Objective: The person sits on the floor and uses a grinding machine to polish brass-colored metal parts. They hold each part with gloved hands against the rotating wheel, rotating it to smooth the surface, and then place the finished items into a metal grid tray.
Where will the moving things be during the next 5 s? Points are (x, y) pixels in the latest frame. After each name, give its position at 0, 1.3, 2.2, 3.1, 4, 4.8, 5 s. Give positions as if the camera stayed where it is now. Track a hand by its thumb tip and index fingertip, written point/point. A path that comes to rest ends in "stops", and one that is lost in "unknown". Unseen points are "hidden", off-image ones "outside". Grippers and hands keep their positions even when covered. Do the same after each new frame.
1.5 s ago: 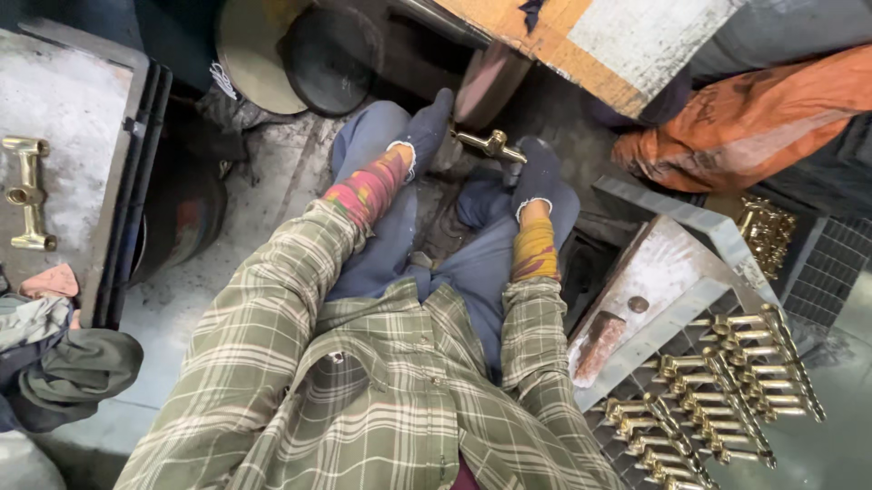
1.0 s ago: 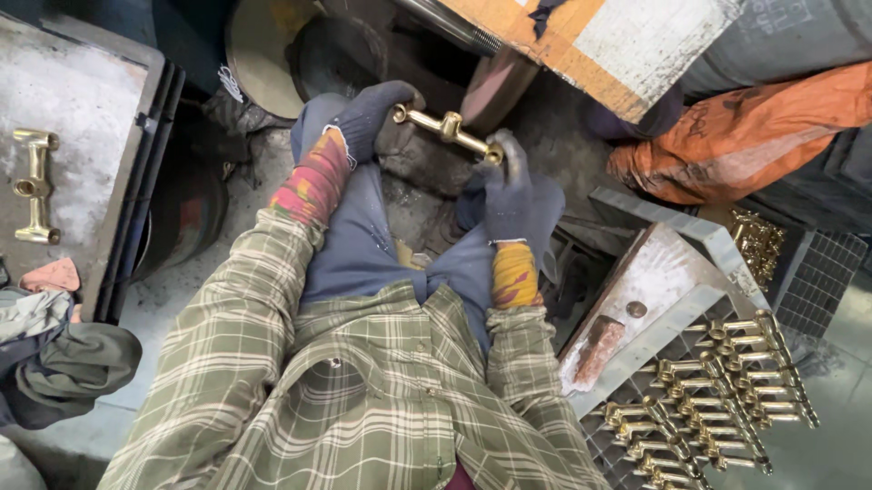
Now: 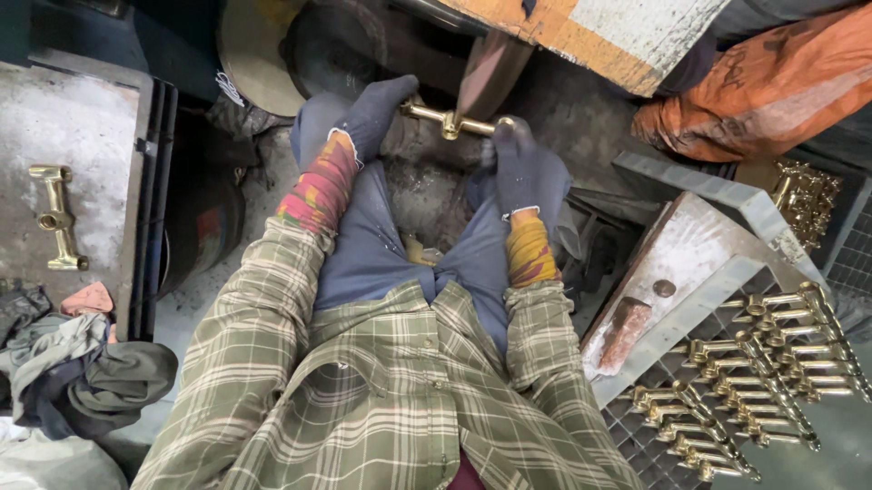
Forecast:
H-shaped brass faucet body: (451, 121) (444, 108) (444, 107) (449, 110) (446, 144) (441, 204) (443, 204)
left hand: (411, 82)/(417, 96) (404, 83)/(414, 87) (403, 89)/(411, 81) (419, 82)/(420, 86) (419, 150)/(421, 141) (451, 220)/(444, 198) (454, 218)/(448, 196)
right hand: (497, 122)/(491, 124) (496, 126)/(490, 139) (481, 134)/(477, 123) (508, 111)/(493, 121) (538, 143)/(536, 130) (614, 232)/(684, 234) (628, 211)/(649, 207)

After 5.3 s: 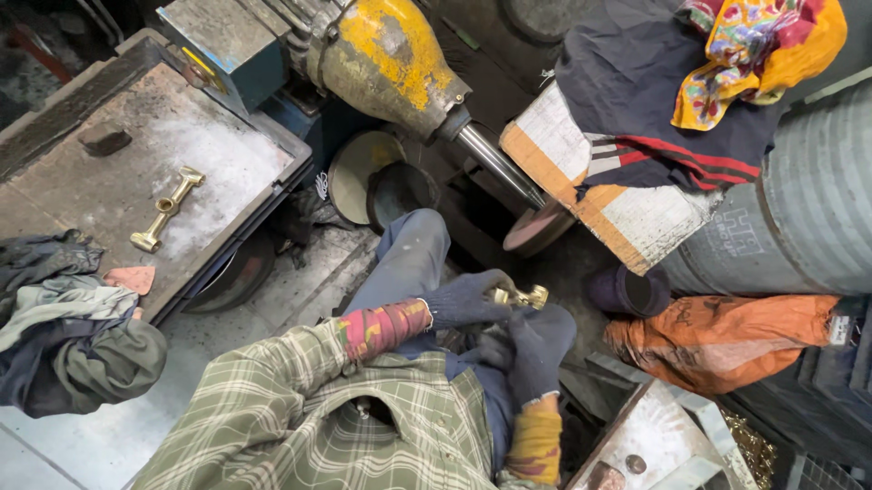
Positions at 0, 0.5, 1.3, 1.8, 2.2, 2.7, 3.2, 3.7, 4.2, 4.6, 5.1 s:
H-shaped brass faucet body: (519, 297) (519, 325) (487, 311) (487, 310) (493, 312) (490, 314) (490, 311) (491, 281) (495, 272) (500, 284) (514, 273)
left hand: (507, 313)/(509, 292) (487, 308)/(491, 297) (501, 282)/(497, 281) (495, 286)/(488, 291) (506, 287)/(502, 282) (501, 297)/(501, 294) (504, 283)/(502, 284) (502, 252)/(496, 255) (504, 248)/(498, 256) (511, 259)/(515, 253) (503, 271)/(518, 249)
right hand: (525, 316)/(517, 315) (499, 317)/(511, 315) (474, 304)/(471, 307) (475, 305)/(468, 306) (475, 307)/(475, 308) (481, 308)/(474, 308) (477, 307)/(475, 308) (479, 280)/(475, 284) (488, 266)/(480, 276) (481, 285)/(481, 280) (498, 291)/(512, 283)

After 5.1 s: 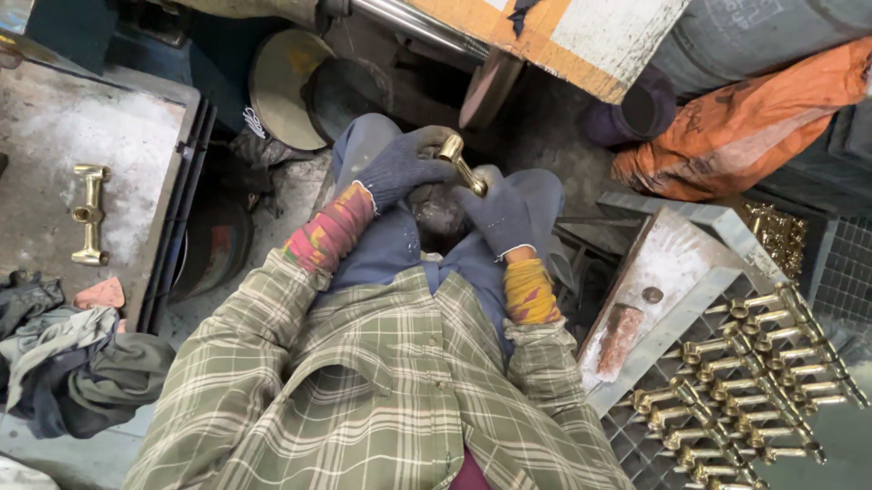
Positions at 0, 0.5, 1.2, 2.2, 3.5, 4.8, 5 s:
H-shaped brass faucet body: (465, 169) (461, 155) (467, 166) (453, 180) (451, 174) (456, 190) (455, 185)
left hand: (449, 173)/(457, 141) (448, 150)/(448, 136) (461, 167)/(458, 158) (449, 142)/(451, 145) (452, 137)/(451, 137) (460, 158)/(465, 152) (455, 147)/(453, 157)
right hand: (457, 195)/(469, 180) (454, 168)/(465, 165) (460, 180)/(475, 168) (452, 155)/(447, 167) (447, 154)/(443, 167) (432, 200)/(435, 198) (440, 184)/(440, 195)

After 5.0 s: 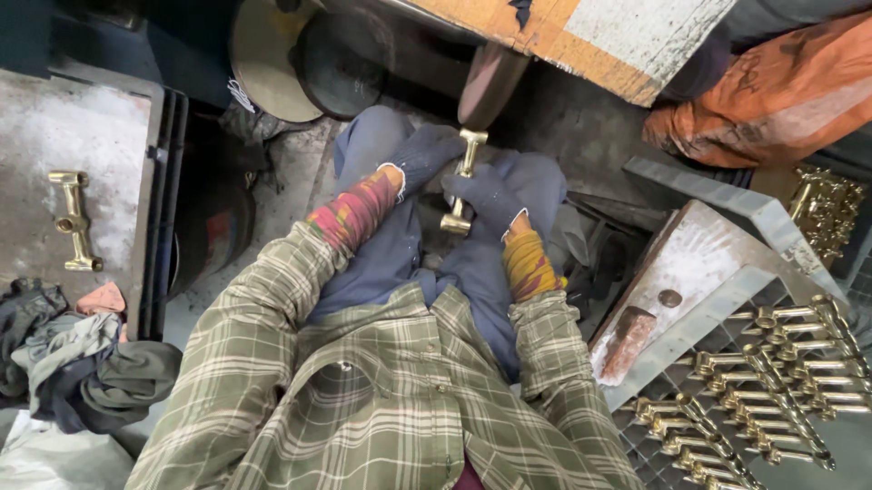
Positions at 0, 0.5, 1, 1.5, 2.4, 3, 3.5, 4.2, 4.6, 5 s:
H-shaped brass faucet body: (465, 181) (451, 167) (455, 195) (472, 151) (457, 185) (446, 182) (437, 180) (459, 164) (453, 184) (457, 184)
left hand: (463, 141)/(462, 148) (447, 137)/(450, 143) (451, 171)/(451, 154) (457, 150)/(461, 140) (460, 146)/(453, 144) (448, 143)/(443, 143) (437, 149)/(439, 140) (460, 153)/(461, 144) (457, 143)/(455, 147) (456, 148)/(453, 140)
right hand: (448, 180)/(449, 190) (440, 160)/(437, 171) (440, 204)/(443, 192) (453, 172)/(469, 159) (444, 178)/(441, 177) (436, 170)/(430, 182) (430, 164)/(416, 179) (434, 185)/(440, 174) (440, 174)/(433, 182) (443, 185)/(442, 185)

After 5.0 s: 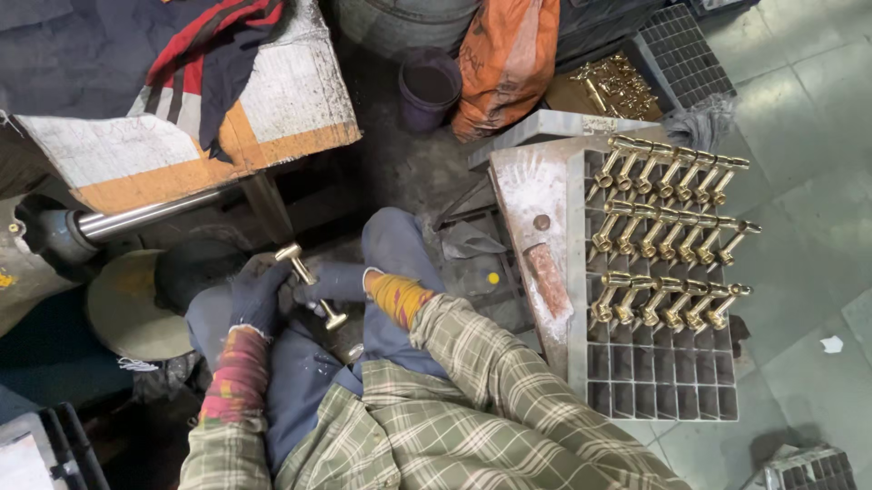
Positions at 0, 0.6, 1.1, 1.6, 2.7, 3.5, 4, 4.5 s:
H-shaped brass faucet body: (312, 286) (306, 267) (313, 280) (301, 257) (309, 276) (307, 328) (321, 315) (338, 323)
left hand: (285, 265)/(283, 260) (299, 267)/(301, 257) (302, 265)/(300, 271) (294, 259)/(294, 246) (287, 251)/(296, 260) (322, 346)/(294, 311) (298, 376)/(281, 329) (297, 384)/(275, 326)
right hand: (297, 296)/(302, 296) (303, 289)/(296, 268) (309, 301)/(311, 287) (308, 282)/(302, 268) (297, 279)/(301, 285) (300, 312)/(295, 295) (372, 315)/(360, 276) (380, 308)/(382, 272)

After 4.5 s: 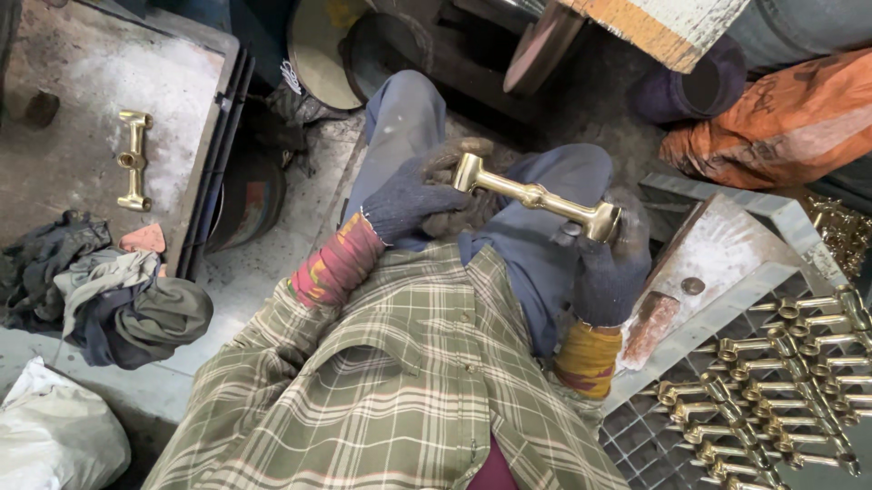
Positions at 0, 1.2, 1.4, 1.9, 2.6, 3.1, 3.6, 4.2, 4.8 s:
H-shaped brass faucet body: (533, 196) (524, 185) (527, 189) (533, 192) (543, 126) (538, 116) (538, 114) (509, 109) (483, 84)
left hand: (466, 206)/(489, 147) (385, 165)/(367, 137) (383, 191)/(352, 146) (445, 194)/(454, 146) (492, 123)/(494, 104) (498, 102)/(495, 112) (499, 97)/(496, 108) (459, 106)/(474, 70) (435, 65)/(445, 44)
right hand: (590, 221)/(607, 196) (582, 219)/(607, 182) (582, 218)/(608, 182) (553, 212)/(592, 189) (555, 151)/(582, 138) (579, 147)/(586, 121) (568, 136)/(580, 119) (546, 136)/(554, 118) (520, 121)/(527, 100)

